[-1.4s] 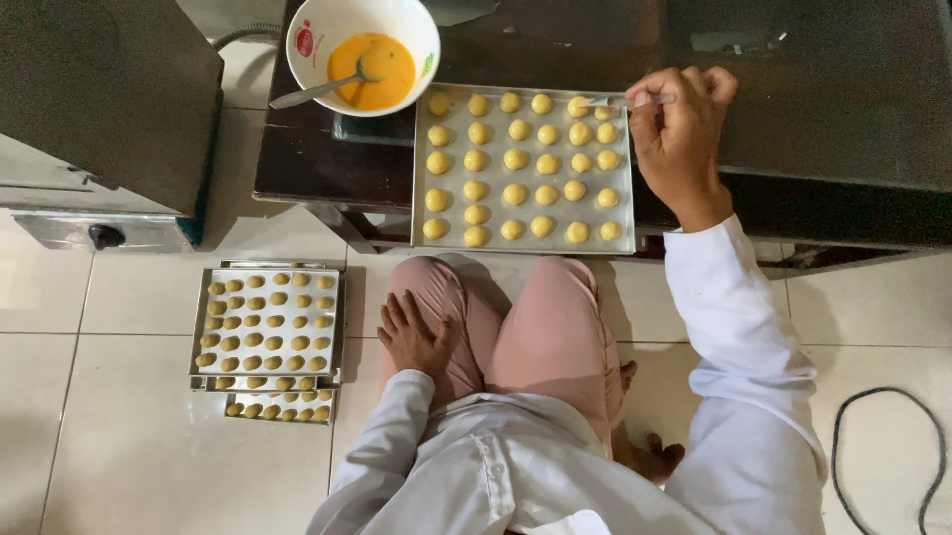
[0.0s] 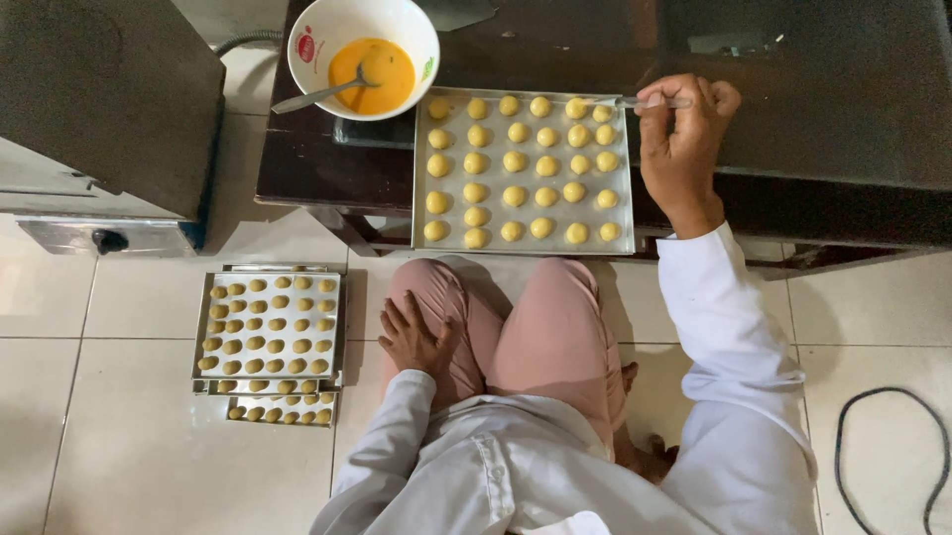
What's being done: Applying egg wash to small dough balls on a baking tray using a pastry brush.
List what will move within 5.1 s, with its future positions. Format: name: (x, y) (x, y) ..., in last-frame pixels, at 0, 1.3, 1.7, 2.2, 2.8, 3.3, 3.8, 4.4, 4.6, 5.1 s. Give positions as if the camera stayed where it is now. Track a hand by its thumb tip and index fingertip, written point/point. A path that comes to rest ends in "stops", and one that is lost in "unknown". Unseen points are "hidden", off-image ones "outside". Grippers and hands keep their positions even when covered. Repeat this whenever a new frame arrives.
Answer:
pastry brush: (634, 103) (640, 132) (626, 133) (637, 145) (645, 169) (650, 168) (640, 168) (639, 177) (618, 196) (637, 203)
right hand: (659, 105)/(644, 100) (663, 131)/(654, 130) (645, 129)/(635, 135) (660, 135)/(645, 145) (664, 168)/(650, 175) (672, 168)/(657, 175) (659, 165)/(646, 171) (659, 171)/(646, 182) (629, 194)/(620, 201) (658, 202)/(644, 207)

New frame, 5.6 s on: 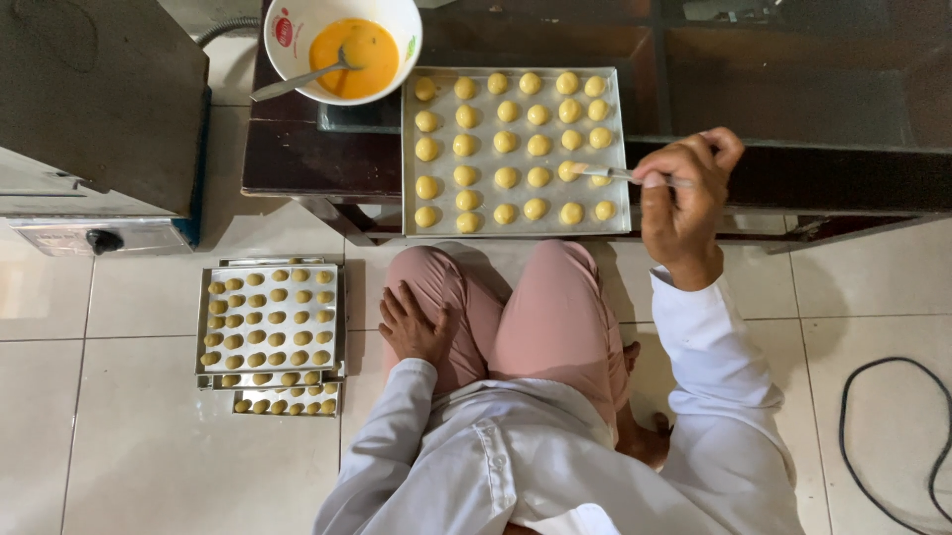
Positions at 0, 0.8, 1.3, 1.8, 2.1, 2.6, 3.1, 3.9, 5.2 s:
pastry brush: (628, 174) (465, 49) (425, 34) (505, 38) (625, 162) (621, 246) (615, 249) (657, 244) (654, 202)
left hand: (449, 308)/(401, 283) (449, 308)/(402, 286) (449, 306)/(401, 284) (449, 308)/(403, 285) (448, 308)/(400, 286) (444, 307)/(398, 284) (378, 244)/(398, 226) (392, 239)/(405, 216) (394, 242)/(408, 220)
right hand: (649, 169)/(638, 180) (484, 41)/(476, 33) (422, 12)/(428, 13) (551, 4)/(545, 7) (674, 140)/(657, 149) (642, 255)/(634, 249) (636, 261)/(627, 255) (682, 249)/(669, 248) (678, 206)/(666, 205)

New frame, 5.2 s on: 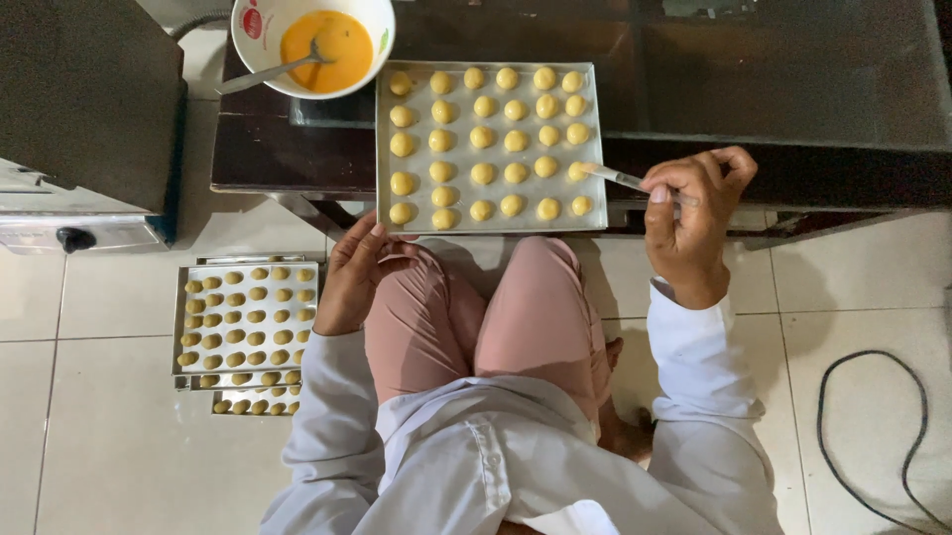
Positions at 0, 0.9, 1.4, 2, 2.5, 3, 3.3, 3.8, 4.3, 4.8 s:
pastry brush: (634, 183) (643, 166) (636, 146) (635, 119) (627, 89) (638, 91) (657, 90) (593, 202) (552, 165) (540, 33)
metal baking tray of dough balls: (489, 147) (492, 147) (496, 149) (494, 150) (498, 148) (496, 147) (499, 145) (507, 137) (505, 119) (499, 4)
left hand: (377, 229)/(391, 208) (375, 231)/(393, 209) (379, 234)/(397, 212) (377, 238)/(400, 219) (379, 239)/(406, 229) (381, 238)/(407, 230) (382, 233)/(409, 223) (387, 222)/(403, 213) (321, 268)/(339, 261) (315, 304)/(326, 300)
right hand: (657, 186)/(646, 187) (671, 166)/(656, 170) (654, 146)/(646, 149) (653, 118)/(643, 123) (647, 86)/(638, 91) (667, 87)/(659, 84) (721, 99)/(702, 86) (549, 243)/(572, 258) (525, 208)/(555, 234) (523, 97)/(548, 102)

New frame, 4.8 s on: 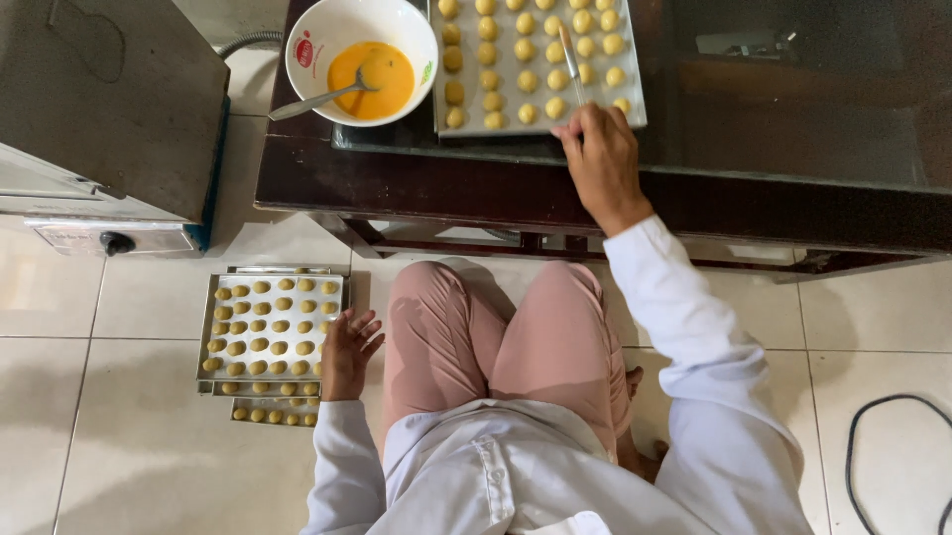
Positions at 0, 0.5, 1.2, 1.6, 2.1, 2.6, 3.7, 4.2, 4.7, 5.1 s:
pastry brush: (573, 70) (567, 30) outside (674, 29) (661, 293) (672, 304) (672, 300) (667, 299) (682, 314) (664, 292)
metal baking tray of dough balls: (537, 52) (533, 0) outside (519, 30) stops
metal baking tray of dough balls: (272, 327) (272, 327) (272, 327) (272, 327) (272, 327) (268, 327) (260, 314) (250, 315) (439, 269) (516, 196)
left hand: (338, 316)/(348, 312) (276, 400)/(245, 418) (288, 409)/(292, 422) (288, 424)/(271, 427) (280, 389)/(272, 400) (289, 367)/(281, 376) (274, 364)/(265, 364) (270, 388)/(246, 386) (411, 346)/(384, 332) (516, 274)/(488, 265)
right hand: (553, 128)/(577, 135) (547, 28)/(557, 25) (549, 4)/outside (628, 60)/(652, 75) (642, 314)/(651, 340) (651, 320)/(658, 344) (652, 319)/(660, 341) (644, 323)/(653, 347) (657, 336)/(669, 363) (617, 320)/(650, 336)

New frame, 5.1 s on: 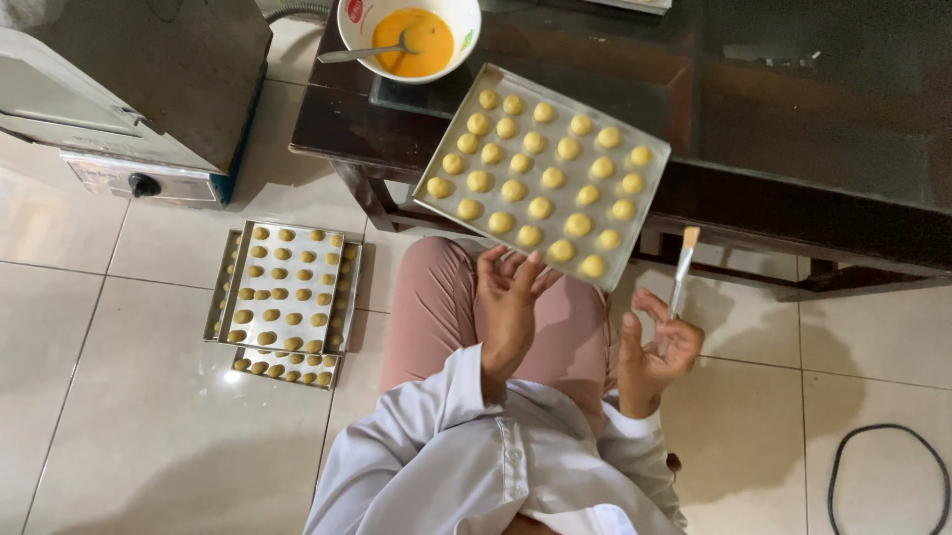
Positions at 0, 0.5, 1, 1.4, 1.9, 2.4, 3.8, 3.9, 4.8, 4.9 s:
pastry brush: (680, 285) (690, 214) (708, 203) (740, 189) (644, 35) (451, 18) (565, 33) (562, 37) (538, 58) (546, 48)
metal baking tray of dough balls: (543, 177) (554, 137) (575, 131) stops
left hand: (533, 257)/(505, 246) (545, 214)/(542, 217) (560, 205)/(558, 217) (475, 203)/(459, 194) (498, 193)/(473, 151) (492, 195)/(478, 182) (451, 249)/(427, 228) (452, 289)/(434, 265) (465, 319)/(425, 283) (463, 320)/(422, 282)
right hand: (630, 310)/(661, 328) (634, 228)/(669, 253) (660, 219)/(688, 248) (689, 209)/(717, 228) (698, 59)/(661, 32) outside/(455, 3) (588, 8)/(587, 11) (576, 21)/(578, 22) (547, 56)/(542, 57) (554, 48)/(549, 47)

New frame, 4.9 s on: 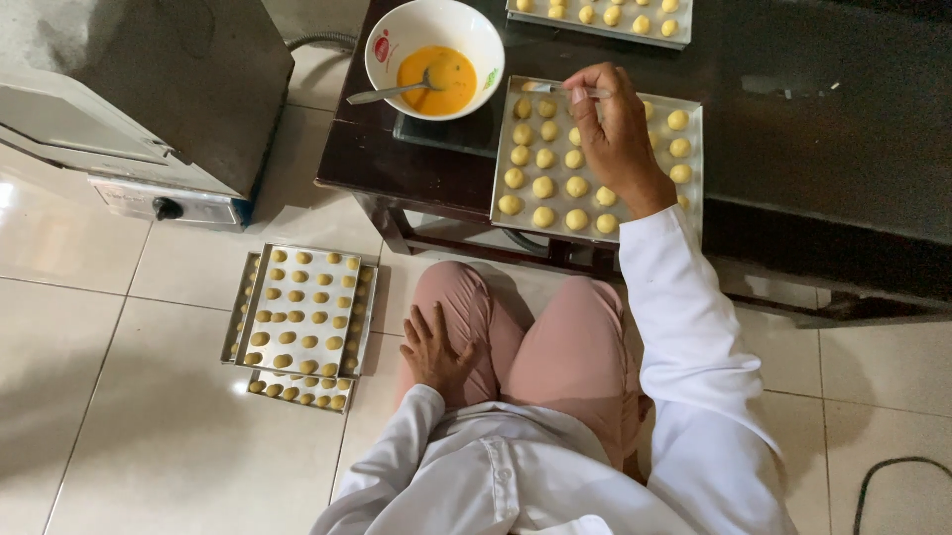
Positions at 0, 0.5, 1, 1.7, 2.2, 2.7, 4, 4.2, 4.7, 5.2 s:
pastry brush: (568, 91) (573, 94) (569, 103) (566, 125) (575, 115) (569, 135) (562, 136) (567, 128) (491, 74) (534, 61)
right hand: (577, 92)/(571, 89) (583, 92)/(578, 91) (574, 99)/(568, 100) (572, 123)/(565, 122) (584, 117)/(579, 111) (577, 130)/(571, 128) (572, 128)/(565, 130) (579, 122)/(572, 121) (487, 66)/(490, 68) (558, 39)/(557, 45)

